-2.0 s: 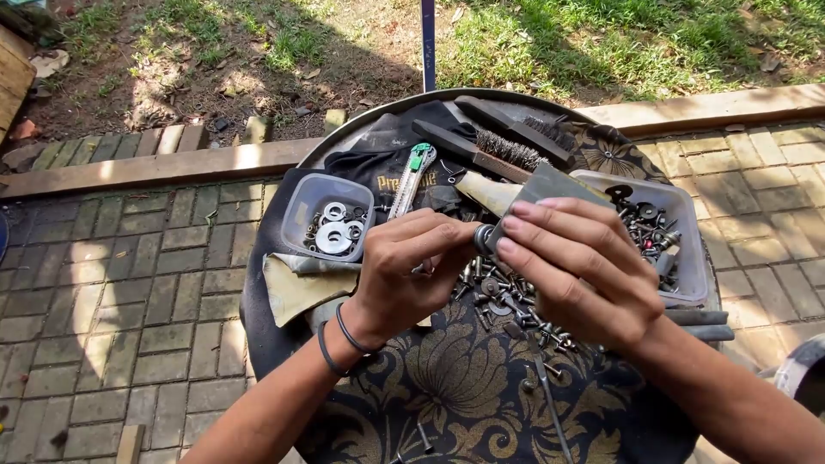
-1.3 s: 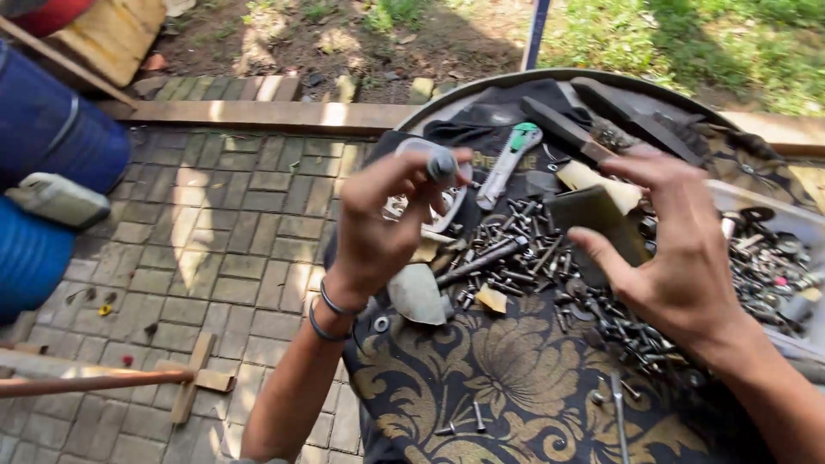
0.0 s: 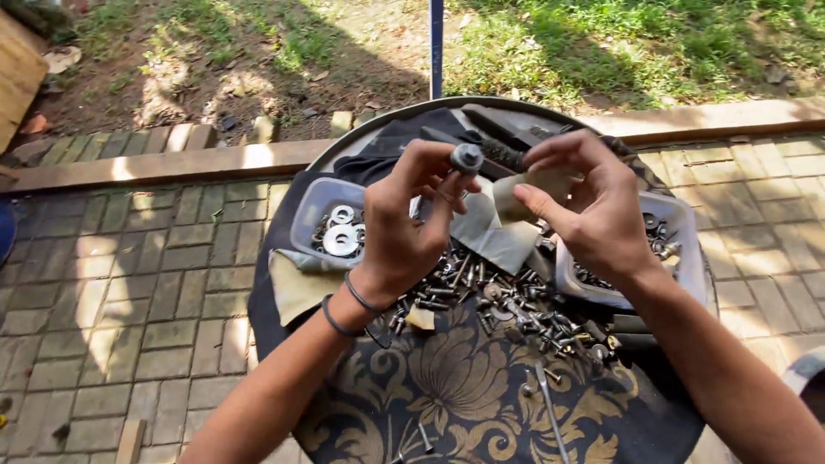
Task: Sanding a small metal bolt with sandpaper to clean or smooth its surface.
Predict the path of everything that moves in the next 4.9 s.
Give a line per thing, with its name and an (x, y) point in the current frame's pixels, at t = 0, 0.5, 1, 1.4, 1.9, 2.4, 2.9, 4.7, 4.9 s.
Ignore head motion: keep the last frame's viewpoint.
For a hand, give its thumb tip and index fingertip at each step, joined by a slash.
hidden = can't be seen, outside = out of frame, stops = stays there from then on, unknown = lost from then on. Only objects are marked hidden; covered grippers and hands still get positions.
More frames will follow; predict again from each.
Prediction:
metal bolt with washer head: (465, 159) (487, 213) (491, 223) (486, 225) (486, 222) (478, 208) (481, 210) (494, 233) (493, 220)
small yellow sandpaper piece: (528, 196) (537, 195) (514, 222) (497, 245) (498, 243) (497, 220) (494, 228) (534, 231) (529, 216)
left hand: (462, 174)/(463, 166) (474, 226)/(480, 211) (479, 237)/(487, 220) (470, 235)/(484, 225) (471, 233)/(483, 224) (460, 217)/(472, 215) (473, 223)/(475, 222) (463, 263)/(461, 198) (83, 395)/(93, 372)
right hand: (514, 191)/(531, 160) (522, 193)/(539, 181) (521, 231)/(523, 220) (501, 253)/(491, 245) (503, 244)/(490, 238) (505, 222)/(490, 218) (494, 218)/(491, 216) (499, 237)/(512, 213) (504, 226)/(513, 202)

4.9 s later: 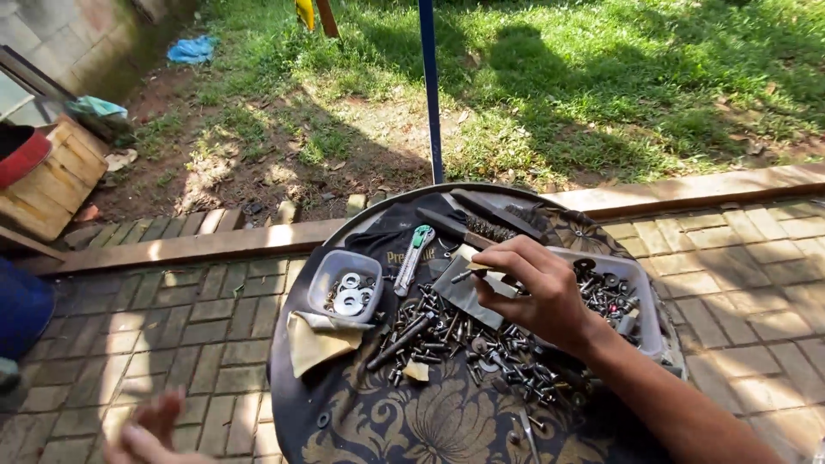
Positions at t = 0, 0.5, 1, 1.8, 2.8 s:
right hand: (473, 281)/(475, 261) (469, 284)/(472, 263) (469, 283)/(469, 263) (459, 291)/(456, 265) (470, 278)/(462, 272)

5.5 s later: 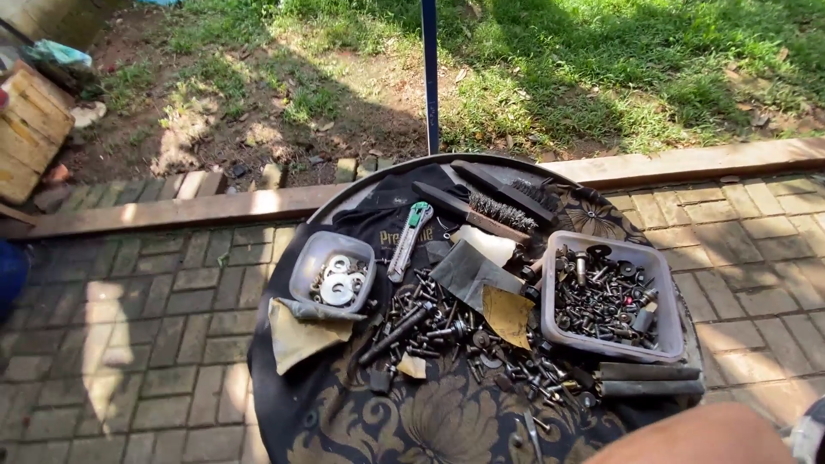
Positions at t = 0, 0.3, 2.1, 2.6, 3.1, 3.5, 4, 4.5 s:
small yellow sandpaper piece: (507, 314) (507, 314) (507, 314) (507, 314) (507, 314) (495, 302) (511, 272) (509, 276)

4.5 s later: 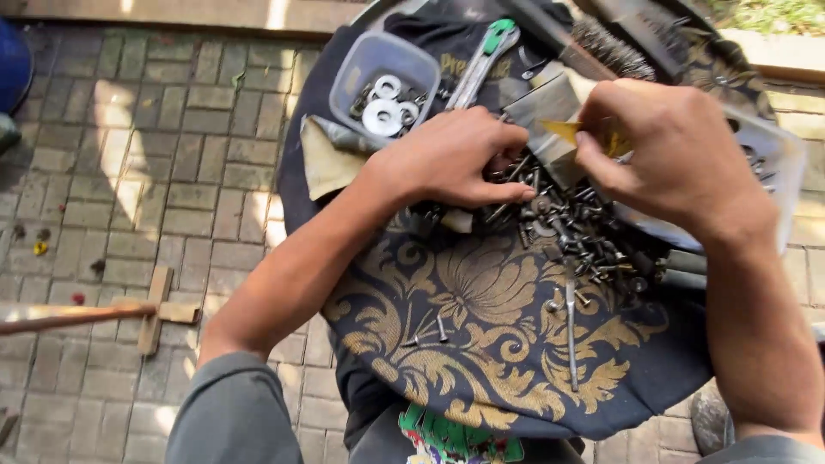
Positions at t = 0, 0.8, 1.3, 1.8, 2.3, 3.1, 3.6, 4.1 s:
metal bolt with washer head: hidden (517, 200) (566, 112) (564, 116) (566, 126) (557, 122) (562, 114) (560, 109)
small yellow sandpaper piece: (583, 135) (596, 110) (577, 140) (566, 138) (569, 145) (615, 89) (562, 137) (571, 125)
left hand: (537, 189)/(504, 169) (510, 204)/(495, 196) (550, 122)/(571, 101) (545, 125)/(570, 114) (550, 133)/(576, 126) (557, 119)/(581, 112) (553, 123)/(572, 109) (549, 122)/(572, 106)
right hand: (587, 134)/(594, 133) (606, 105)/(613, 97) (616, 134)/(619, 118) (584, 177)/(575, 155) (593, 190)/(578, 163) (681, 92)/(677, 61) (613, 144)/(605, 119) (606, 167)/(586, 133)

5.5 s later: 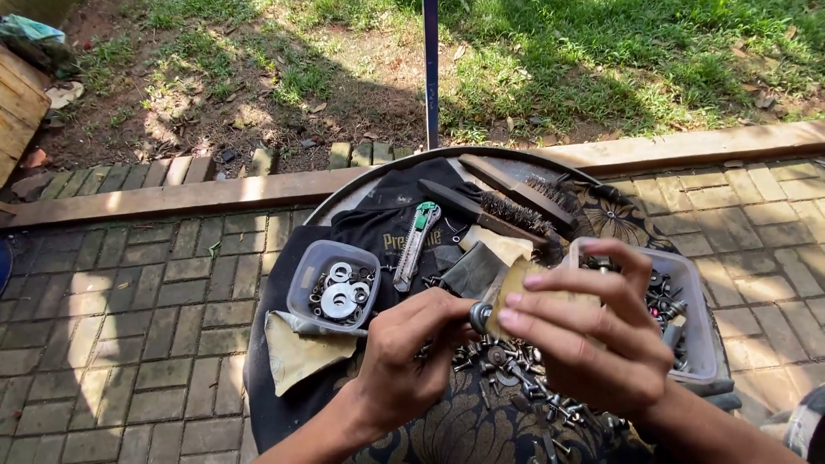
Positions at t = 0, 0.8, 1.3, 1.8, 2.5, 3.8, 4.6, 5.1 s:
metal bolt with washer head: (480, 316) (484, 324) (485, 330) (487, 331) (493, 339) (489, 341) (493, 350) (491, 348)
small yellow sandpaper piece: (516, 294) (511, 324) (512, 322) (507, 334) (509, 356) (519, 330) (506, 375) (501, 373)
left hand: (465, 323)/(483, 312) (469, 331)/(486, 322) (473, 334)/(488, 326) (477, 334)/(491, 329) (478, 338)/(493, 335) (475, 339)/(489, 339) stops
right hand: (523, 330)/(498, 330) (535, 355)/(499, 352) (515, 370)/(500, 356) (506, 379)/(497, 367) (520, 394)/(502, 377) (512, 385)/(503, 368) (511, 405)/(499, 386) (514, 390)/(508, 377)

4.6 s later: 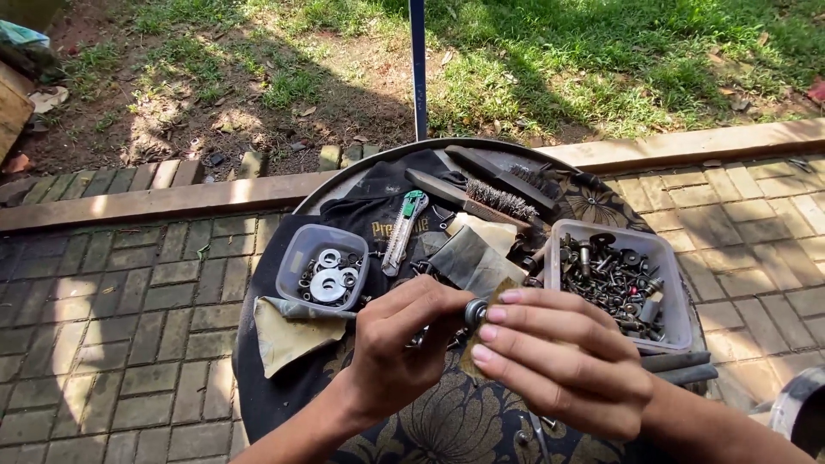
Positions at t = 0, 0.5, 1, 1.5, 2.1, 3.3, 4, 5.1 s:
small yellow sandpaper piece: (487, 329) (483, 329) (506, 269) (503, 289) (506, 292) (505, 282) (505, 288) (500, 296)
left hand: (464, 308)/(476, 302) (461, 309)/(478, 303) (458, 300)/(484, 286) (440, 313)/(470, 289) (447, 317)/(474, 296) (446, 299)/(469, 287) (445, 307)/(474, 290) (448, 309)/(477, 294)
right hand: (492, 357)/(480, 339) (496, 345)/(489, 332) (529, 296)/(506, 292) (506, 318)/(489, 319) (501, 327)/(491, 333) (510, 316)/(492, 319) (501, 323)/(488, 326) (506, 339)/(490, 340)

